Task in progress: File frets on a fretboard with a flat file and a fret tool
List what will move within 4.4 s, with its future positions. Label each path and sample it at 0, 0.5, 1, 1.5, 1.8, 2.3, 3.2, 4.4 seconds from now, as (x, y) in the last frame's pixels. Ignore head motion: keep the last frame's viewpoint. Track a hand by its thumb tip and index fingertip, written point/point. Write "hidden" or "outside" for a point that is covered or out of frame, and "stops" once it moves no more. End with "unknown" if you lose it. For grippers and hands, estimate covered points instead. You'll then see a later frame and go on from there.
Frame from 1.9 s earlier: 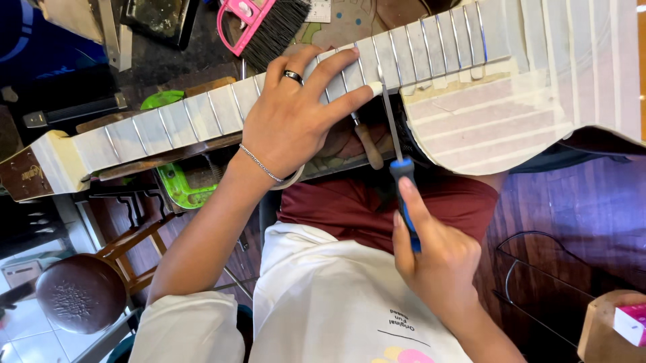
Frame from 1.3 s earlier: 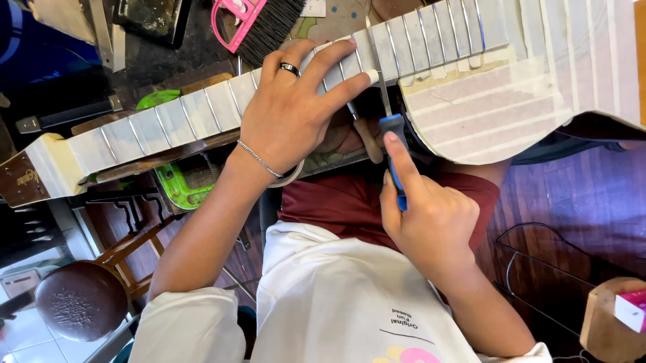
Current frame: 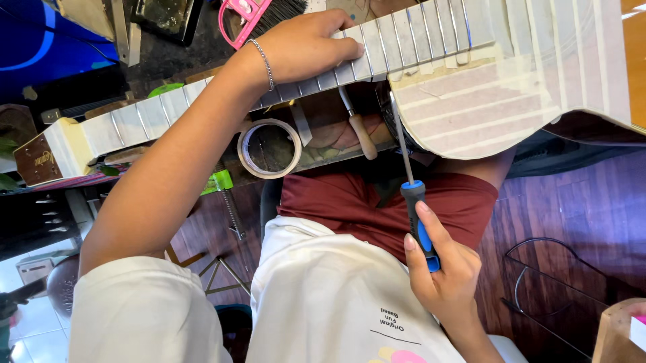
file with blue and black handle: (412, 188) (413, 186) (398, 167) (388, 135) (387, 132) (384, 120) (392, 153) (385, 101)
left hand: (355, 50)/(355, 46) (358, 55)/(355, 47) (357, 58)/(361, 34) (361, 69)/(363, 31) (360, 70)/(364, 35) (362, 70)/(348, 25) (329, 76)/(355, 77) (341, 79)/(355, 60)
right hand: (411, 239)/(423, 208) (412, 237)/(423, 206) (399, 213)/(406, 187) (394, 186)/(399, 152) (392, 187)/(401, 148) (388, 176)/(399, 136) (402, 205)/(408, 164) (403, 152)/(400, 106)

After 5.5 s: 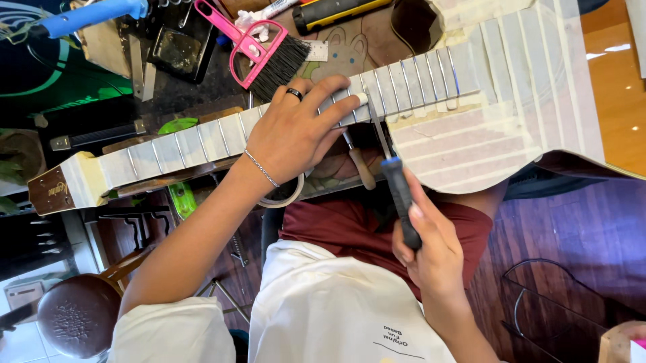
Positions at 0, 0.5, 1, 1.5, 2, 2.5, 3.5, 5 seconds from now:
file with blue and black handle: (393, 166) (384, 147) (384, 165) (380, 175) (380, 160) (375, 137) (382, 170) (379, 157)
right hand: (413, 208)/(402, 167) (410, 189)/(401, 151) (385, 216)/(387, 182) (380, 225)/(383, 191) (384, 213)/(388, 175) (380, 190)/(384, 150) (387, 222)/(391, 186) (380, 208)/(382, 173)

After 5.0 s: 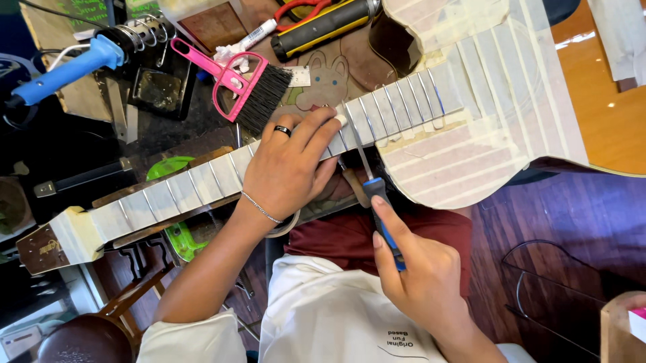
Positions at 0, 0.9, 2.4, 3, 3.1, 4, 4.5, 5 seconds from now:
file with blue and black handle: (373, 186) (367, 153) (384, 187) (388, 194) (379, 182) (384, 175) (368, 240) (349, 230)
left hand: (333, 156)/(337, 122) (335, 154)/(343, 123) (333, 152)/(344, 120) (332, 153)/(342, 122) (332, 155)/(338, 125) (334, 153)/(343, 124) (342, 156)/(323, 105) (345, 157)/(321, 100)
right hand: (380, 236)/(379, 202) (381, 205)/(370, 166) (409, 231)/(398, 193) (413, 237)/(403, 197) (398, 229)/(389, 186) (412, 217)/(399, 176) (379, 280)/(380, 253) (361, 266)/(357, 235)

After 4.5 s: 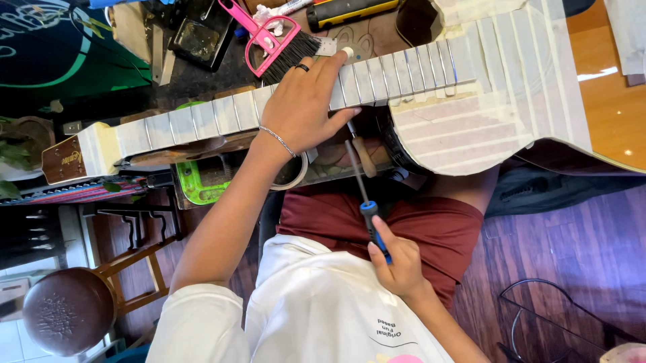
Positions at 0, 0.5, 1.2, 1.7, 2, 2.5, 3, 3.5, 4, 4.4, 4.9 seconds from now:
file with blue and black handle: (367, 206) (350, 200) (353, 201) (378, 163) (375, 164) (379, 166) (381, 162) (380, 147) (377, 120) (372, 160) (372, 164)
left hand: (356, 112)/(345, 55) (359, 112)/(345, 44) (359, 110)/(338, 46) (319, 101)/(342, 92) (315, 100)/(345, 93) (314, 104)/(346, 94) (321, 102)/(346, 89) (326, 103)/(345, 89) (324, 107)/(341, 90) (325, 103)/(343, 95) (321, 106)/(343, 96)
right hand: (372, 246)/(377, 219) (356, 238)/(357, 206) (366, 235)/(365, 204) (387, 212)/(394, 171) (380, 211)/(387, 172) (381, 215)/(390, 176) (388, 212)/(394, 170) (390, 196)/(395, 152) (390, 164)/(391, 123) (375, 205)/(376, 172) (372, 210)/(376, 175)

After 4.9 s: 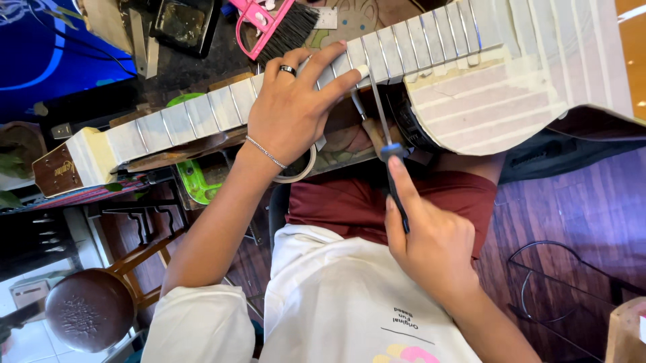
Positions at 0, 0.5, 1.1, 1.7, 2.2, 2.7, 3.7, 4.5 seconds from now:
file with blue and black handle: (391, 151) (392, 149) (381, 98) (387, 97) (387, 93) (395, 95) (424, 157) (437, 157)
left hand: (329, 90)/(354, 76) (330, 84)/(353, 72) (333, 84)/(354, 69) (321, 89)/(355, 70) (320, 91)/(357, 68) (336, 86)/(353, 65) (347, 90)/(341, 68) (310, 63)/(324, 42)
right hand: (394, 201)/(397, 163) (397, 198)/(398, 160) (390, 156)/(394, 111) (407, 144)/(402, 102) (416, 130)/(402, 95) (424, 131)/(409, 94) (450, 203)/(438, 160) (458, 203)/(449, 161)

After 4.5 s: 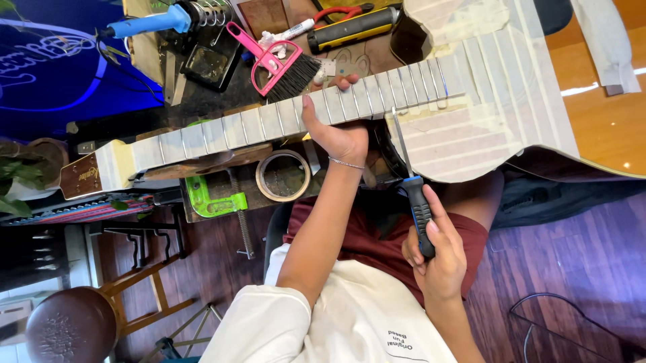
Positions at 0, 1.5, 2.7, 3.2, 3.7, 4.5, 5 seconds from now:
file with blue and black handle: (412, 182) (378, 196) (372, 193) (381, 193) (379, 192) (380, 192) (391, 189)
acoustic guitar covered in masking tape: (412, 99) (399, 98) (402, 94) (402, 92) (401, 93) (403, 97) (405, 97)
left hand: (307, 99)/(320, 83) (254, 111)/(278, 109) (315, 98)/(333, 83) (316, 101)/(322, 83) (322, 113)/(322, 88) (328, 108)/(342, 79) (332, 144)/(343, 138)
right hand: (429, 223)/(423, 187) (400, 239)/(395, 202) (394, 236)/(387, 200) (401, 238)/(396, 201) (400, 236)/(395, 199) (400, 237)/(394, 199) (409, 234)/(406, 195)

